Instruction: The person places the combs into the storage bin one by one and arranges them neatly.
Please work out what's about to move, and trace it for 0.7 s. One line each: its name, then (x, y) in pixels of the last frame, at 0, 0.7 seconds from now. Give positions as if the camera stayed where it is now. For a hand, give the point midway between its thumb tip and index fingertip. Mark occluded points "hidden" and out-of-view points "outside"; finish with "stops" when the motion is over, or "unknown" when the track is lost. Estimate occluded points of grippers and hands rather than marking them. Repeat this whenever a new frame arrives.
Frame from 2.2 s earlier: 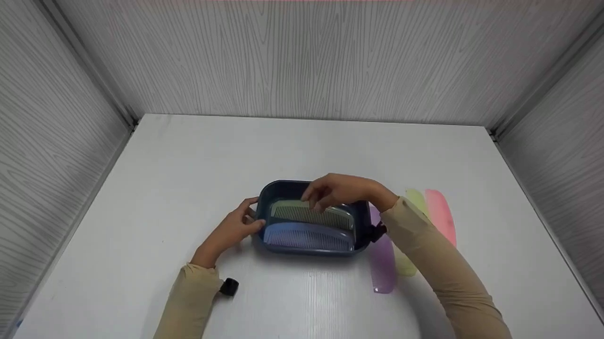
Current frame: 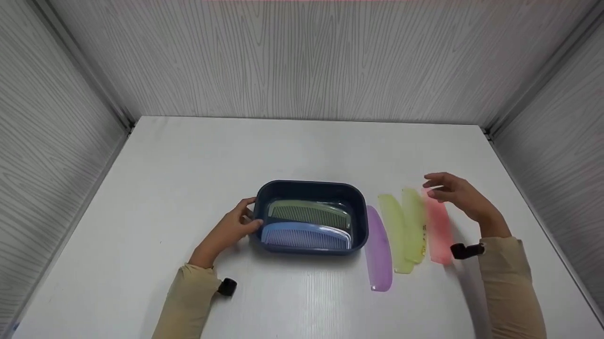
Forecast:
right hand: (422, 182) (434, 193)

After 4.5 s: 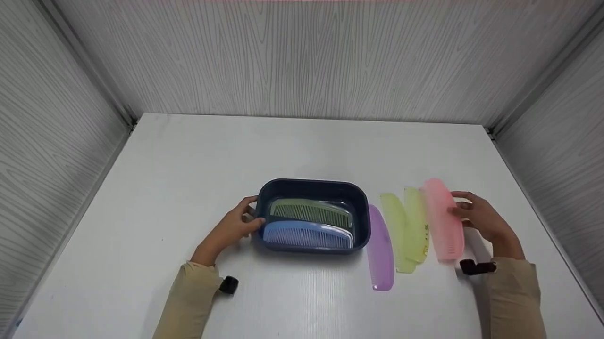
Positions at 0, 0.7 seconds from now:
pink comb: (445, 219) (433, 207)
right hand: (443, 197) (429, 184)

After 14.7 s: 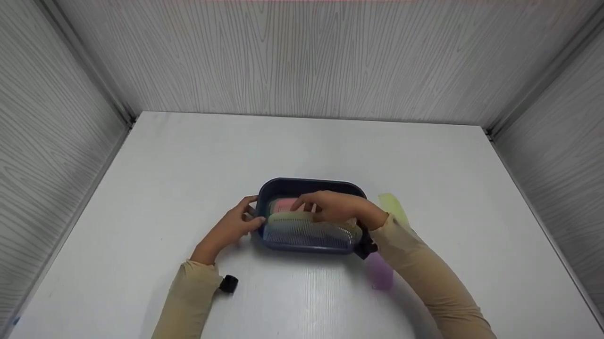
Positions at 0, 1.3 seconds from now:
right hand: (298, 211) (319, 197)

